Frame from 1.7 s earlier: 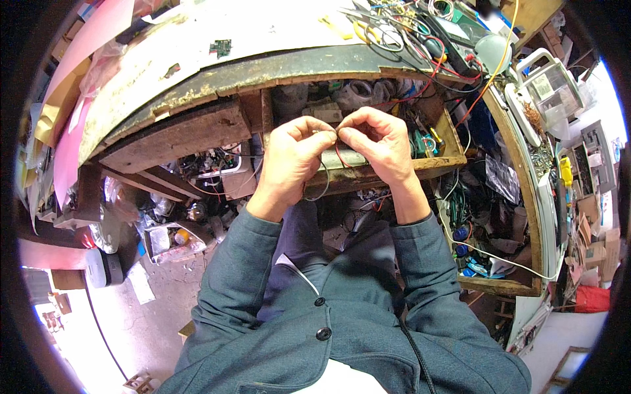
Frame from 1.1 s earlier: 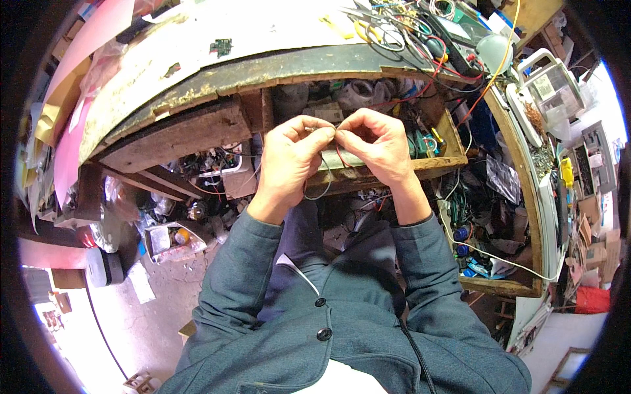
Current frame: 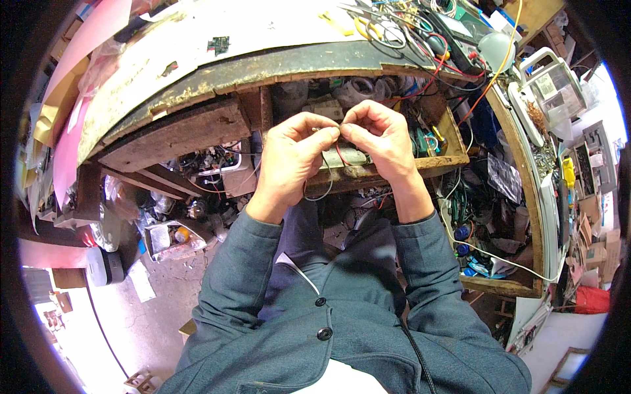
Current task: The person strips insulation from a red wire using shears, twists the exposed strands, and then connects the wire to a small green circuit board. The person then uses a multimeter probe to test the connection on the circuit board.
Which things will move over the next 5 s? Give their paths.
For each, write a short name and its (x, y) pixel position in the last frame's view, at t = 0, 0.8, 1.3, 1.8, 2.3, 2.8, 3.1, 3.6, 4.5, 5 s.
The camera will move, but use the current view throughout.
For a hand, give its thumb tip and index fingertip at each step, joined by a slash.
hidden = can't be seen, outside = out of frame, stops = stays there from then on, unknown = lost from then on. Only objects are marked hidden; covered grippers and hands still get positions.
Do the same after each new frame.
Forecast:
short grey cable: (328, 188) (328, 186) (332, 189) (320, 186) (320, 183) (319, 184) (315, 181) (316, 178) (324, 183) (319, 181)
left hand: (334, 131)/(335, 130) (329, 127)/(330, 127) (344, 142)/(343, 139) (327, 138)/(328, 137) (331, 140)/(330, 142) (333, 145)/(331, 147) (328, 141)/(327, 144) (324, 134)/(324, 136) (336, 138)/(331, 139) (329, 135)/(326, 135)
right hand: (343, 127)/(345, 124) (348, 124)/(347, 125) (343, 129)/(346, 133) (343, 134)/(337, 125) (340, 133)/(342, 137) (348, 120)/(353, 143) (343, 138)/(339, 130) (345, 135)/(345, 128) (343, 137)/(345, 139) (348, 130)/(349, 126)

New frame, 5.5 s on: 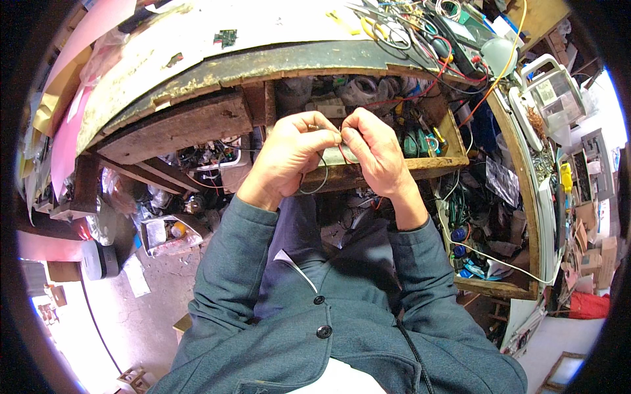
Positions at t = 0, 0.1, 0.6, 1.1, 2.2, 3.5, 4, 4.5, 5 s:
left hand: (338, 134)/(334, 135) (338, 134)/(334, 135) (336, 133)/(331, 133) (332, 126)/(330, 126) (331, 126)/(328, 123) (339, 136)/(338, 135) (336, 136)/(336, 134) (339, 141)/(338, 139) (337, 135)/(336, 134)
right hand: (345, 132)/(348, 134) (346, 130)/(351, 136) (349, 126)/(349, 131) (344, 135)/(348, 132) (344, 129)/(345, 132) (345, 128)/(346, 126) (353, 118)/(352, 125) (358, 113)/(358, 130) (358, 113)/(357, 129)

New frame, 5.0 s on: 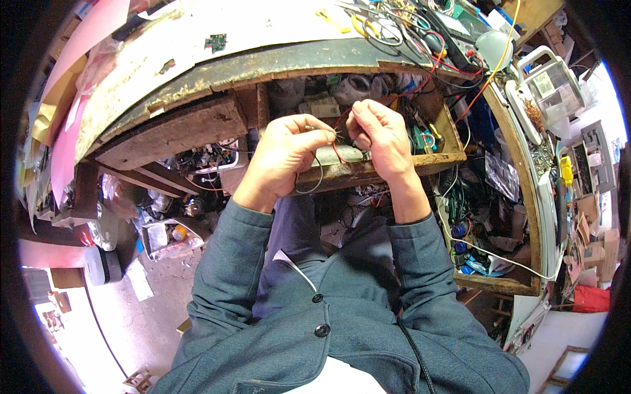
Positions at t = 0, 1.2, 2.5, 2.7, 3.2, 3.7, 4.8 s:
short grey cable: (320, 178) (324, 174) (339, 175) (349, 168) (342, 148) (342, 152) (341, 154)
left hand: (329, 134)/(329, 133) (321, 120)/(326, 124) (333, 132)/(333, 119) (328, 126)/(329, 117) (326, 115)/(331, 109) (319, 115)/(329, 115) (318, 113)/(324, 108)
right hand: (350, 112)/(350, 128) (356, 111)/(351, 119) (348, 119)/(345, 117) (351, 112)/(349, 109) (351, 112)/(353, 94) (351, 115)/(354, 94) (348, 118)/(350, 98)

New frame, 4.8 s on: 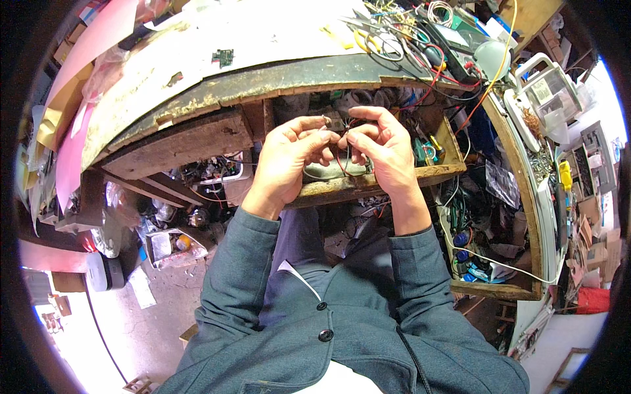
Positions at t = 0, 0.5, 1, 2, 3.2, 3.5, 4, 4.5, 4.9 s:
short grey cable: (345, 167) (345, 165) (343, 170) (342, 172) (344, 167) (344, 167) (349, 171) (336, 168) (325, 166)
right hand: (352, 133)/(353, 113) (350, 132)/(353, 110) (351, 134)/(352, 113) (353, 133)/(353, 112) (365, 127)/(370, 106) (368, 126)/(374, 105) (368, 126)/(373, 105) (364, 127)/(367, 110) (345, 133)/(341, 128)

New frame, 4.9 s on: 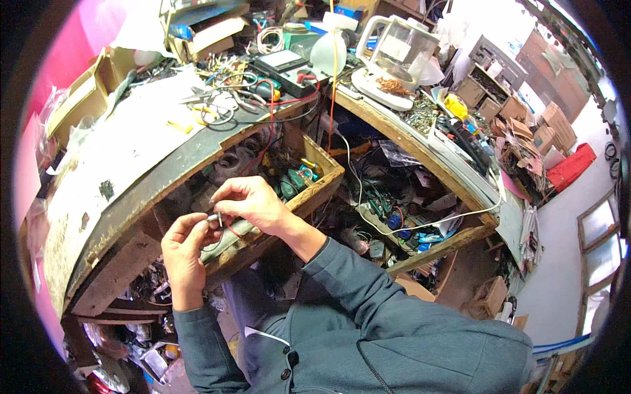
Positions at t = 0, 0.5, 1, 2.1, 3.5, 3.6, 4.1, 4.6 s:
short grey cable: (217, 242) (223, 240) (210, 220) (205, 204) hidden hidden hidden hidden
left hand: (203, 223)/(204, 217) (213, 229)/(213, 223) (202, 220)/(205, 216) (205, 218)/(207, 210) (298, 220)/(286, 215) (298, 221)/(286, 215) (298, 220)/(288, 213) (303, 213)/(296, 211)
right hand: (217, 208)/(213, 204) (215, 216)/(213, 215) (214, 221)/(213, 213) (224, 207)/(222, 196) (425, 50)/(425, 49) (421, 51)/(421, 50) (420, 67)/(420, 68) (441, 62)/(439, 64)

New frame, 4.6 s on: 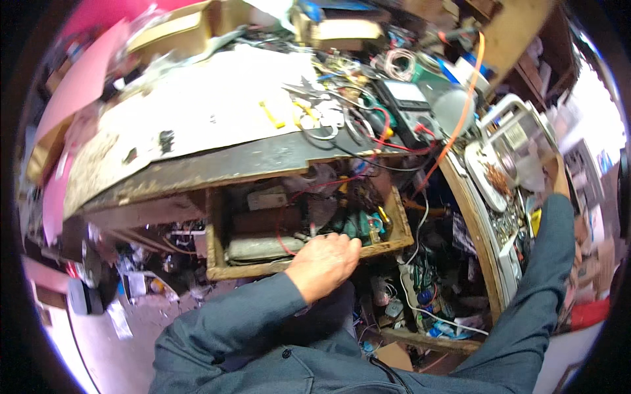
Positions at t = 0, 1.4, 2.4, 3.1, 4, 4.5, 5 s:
small green circuit board: (167, 141) (156, 147) (264, 208) (265, 211) (244, 215) (247, 210) (259, 212)
left hand: (349, 259)/(344, 254) (166, 147)/(149, 130) (271, 216)/(277, 204) (266, 218)/(274, 205) (234, 206)/(259, 197) (251, 226)/(256, 194) (265, 227)/(267, 201)
right hand: (538, 154)/(536, 154) (328, 213)/(318, 208) (313, 224)/(310, 201) (285, 223)/(285, 210) (295, 217)/(292, 207) (297, 216)/(297, 201) (297, 217)/(296, 202)

